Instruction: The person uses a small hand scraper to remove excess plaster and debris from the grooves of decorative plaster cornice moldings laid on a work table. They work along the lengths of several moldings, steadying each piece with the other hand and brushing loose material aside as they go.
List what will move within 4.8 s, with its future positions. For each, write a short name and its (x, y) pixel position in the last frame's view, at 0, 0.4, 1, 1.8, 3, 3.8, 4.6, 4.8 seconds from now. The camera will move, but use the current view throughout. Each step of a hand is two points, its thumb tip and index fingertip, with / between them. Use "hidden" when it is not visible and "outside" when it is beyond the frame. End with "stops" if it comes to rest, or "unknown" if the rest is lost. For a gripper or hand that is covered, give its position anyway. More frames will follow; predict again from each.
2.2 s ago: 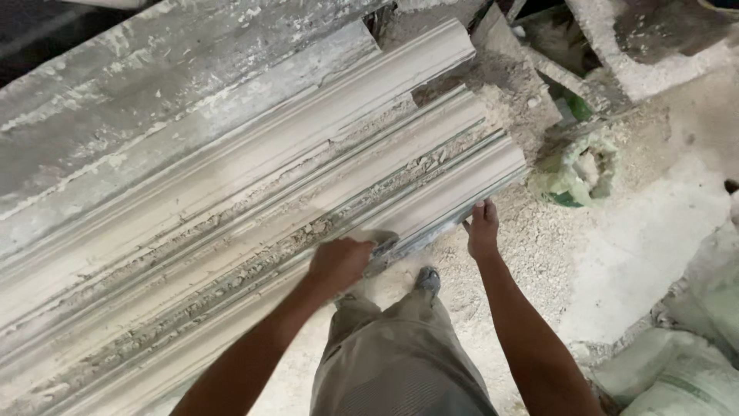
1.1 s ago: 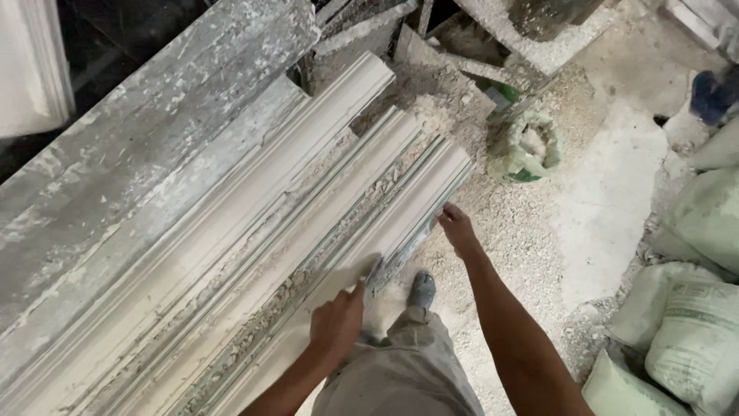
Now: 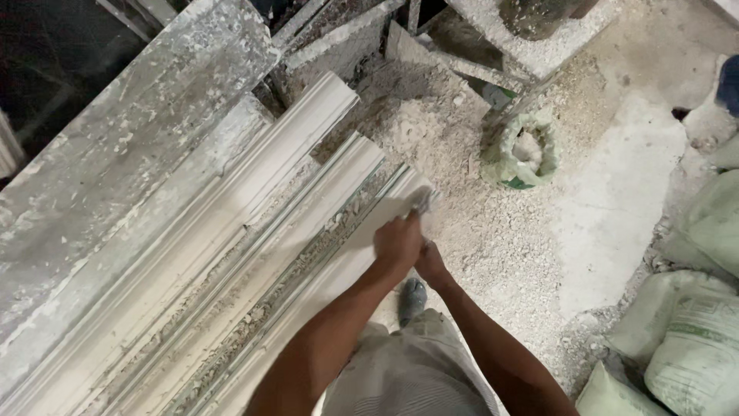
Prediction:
small metal hand scraper: (420, 205) (427, 194) (360, 316) outside outside outside outside outside
left hand: (411, 223)/(407, 219) (416, 216)/(416, 206) (369, 345)/(358, 323) outside outside outside outside outside
right hand: (403, 246)/(398, 239) (403, 245)/(399, 246) (405, 297)/(414, 297) outside outside outside outside outside

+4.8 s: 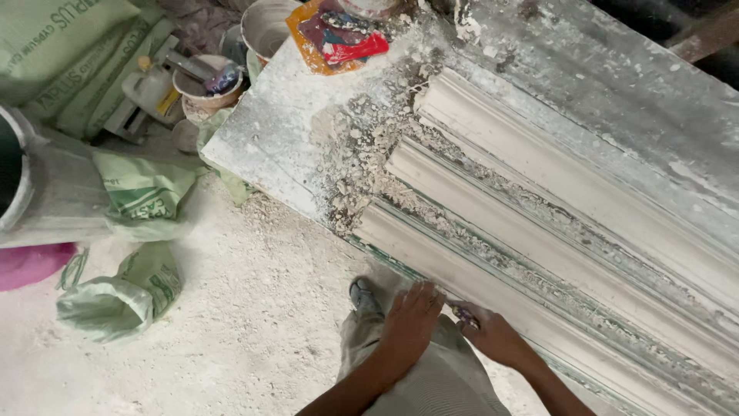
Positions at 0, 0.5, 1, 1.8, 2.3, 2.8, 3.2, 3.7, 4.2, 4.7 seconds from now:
small metal hand scraper: (460, 311) (357, 276) (401, 276) (437, 286) (475, 315) (466, 309) (441, 292) (497, 322) (522, 339) (479, 310)
left hand: (428, 317)/(436, 294) (359, 284)/(369, 287) (382, 287)/(388, 272) (419, 281)/(426, 280) (448, 301)/(455, 302) (447, 304)/(459, 303) (417, 279)/(434, 281) (473, 310)/(490, 313) (496, 324)/(508, 324) (469, 310)/(478, 308)
right hand: (456, 322)/(449, 296) (373, 293)/(365, 275) (488, 357)/(480, 348) (496, 330)/(543, 359) (495, 337)/(542, 359) (505, 356)/(543, 351) (524, 370)/(553, 371) (549, 373)/(587, 387) (548, 380)/(583, 376) (564, 390)/(585, 386)

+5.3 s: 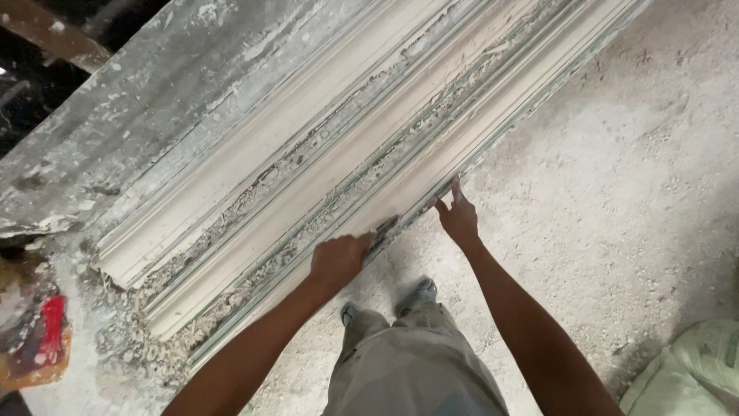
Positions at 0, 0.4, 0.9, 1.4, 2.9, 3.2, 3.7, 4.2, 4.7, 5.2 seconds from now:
small metal hand scraper: (380, 230) (383, 228) (441, 175) (416, 194) (513, 117) (508, 105) (587, 49) (526, 89) (560, 63) (601, 22)
left hand: (364, 248)/(371, 236) (375, 243)/(380, 227) (426, 195)/(426, 183) (402, 204)/(406, 199) (497, 142)/(501, 121) (492, 124)/(500, 107) (575, 63)/(569, 54) (520, 102)/(513, 97) (541, 82)/(543, 70) (584, 34)/(581, 30)
right hand: (427, 197)/(456, 169) (430, 204)/(451, 178) (429, 206)/(440, 190) (444, 195)/(441, 178) (546, 95)/(552, 81) (568, 67)/(586, 39) (571, 71)/(587, 40) (567, 74)/(590, 44) (600, 64)/(614, 41) (644, 29)/(652, 15)

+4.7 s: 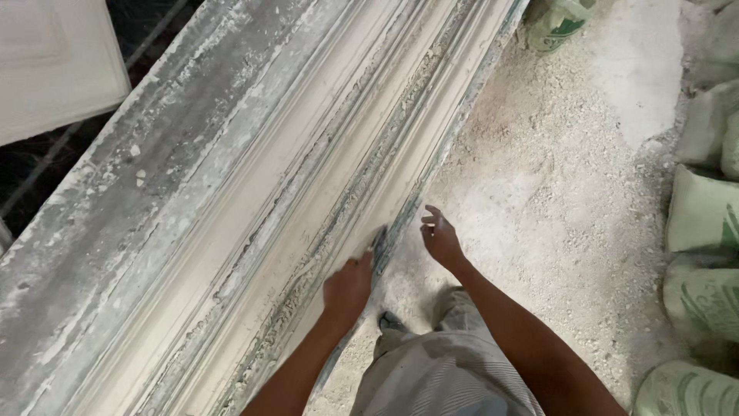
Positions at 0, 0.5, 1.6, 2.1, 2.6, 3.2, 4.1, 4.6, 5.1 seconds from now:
small metal hand scraper: (376, 245) (399, 198) (419, 167) (448, 121) (446, 135) (455, 107) (441, 327) outside outside
left hand: (363, 271)/(364, 253) (387, 216)/(386, 208) (417, 182)/(416, 172) (443, 146)/(438, 147) (439, 147)/(437, 139) (461, 131)/(458, 112) (455, 318)/(439, 332) outside outside
right hand: (421, 223)/(424, 201) (448, 179)/(451, 163) (445, 152)/(451, 131) (449, 157)/(462, 136) (454, 154)/(458, 139) (470, 145)/(471, 151) (457, 225)/(460, 227) (431, 390)/(426, 396) outside

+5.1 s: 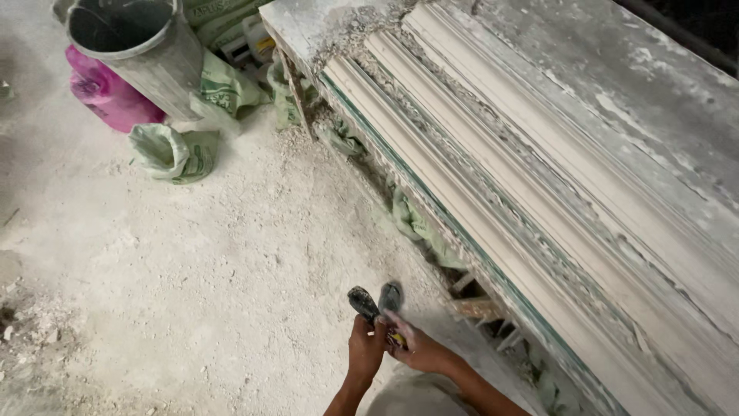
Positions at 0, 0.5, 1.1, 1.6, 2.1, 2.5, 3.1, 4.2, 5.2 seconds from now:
small metal hand scraper: (372, 313) (391, 141) (422, 160) (403, 145) (404, 140) (351, 98) (370, 101) (403, 143) (395, 138)
left hand: (381, 317)/(379, 323) (371, 148)/(366, 136) (410, 171)/(412, 164) (393, 154)/(392, 144) (372, 132)/(371, 111) (343, 100)/(350, 105) (354, 92)/(359, 96) (381, 124)/(397, 127) (375, 113)/(389, 125)
right hand: (391, 348)/(385, 311) (396, 157)/(397, 141) (416, 162)/(419, 154) (397, 145)/(402, 140) (401, 139)/(412, 149) (355, 89)/(348, 108) (446, 228)/(470, 234) (446, 234)/(499, 271) (443, 242)/(494, 283)

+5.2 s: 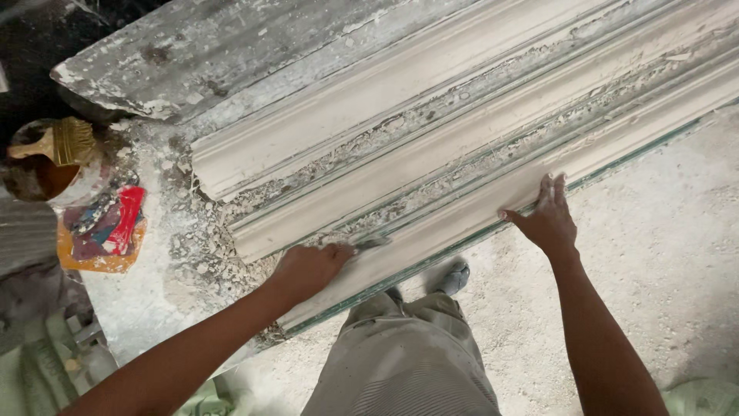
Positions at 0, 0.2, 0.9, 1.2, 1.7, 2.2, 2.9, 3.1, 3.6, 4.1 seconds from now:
small metal hand scraper: (364, 245) (345, 254) (382, 241) (375, 241) (413, 223) (454, 201) (412, 208) (392, 218) (441, 196) (389, 239)
left hand: (326, 266)/(343, 250) (313, 278)/(333, 259) (353, 266)/(364, 248) (352, 264)/(357, 250) (393, 246)/(392, 238) (438, 220)/(436, 222) (391, 231)/(393, 218) (370, 239)/(374, 222) (420, 219)/(420, 201) (362, 271)/(384, 245)

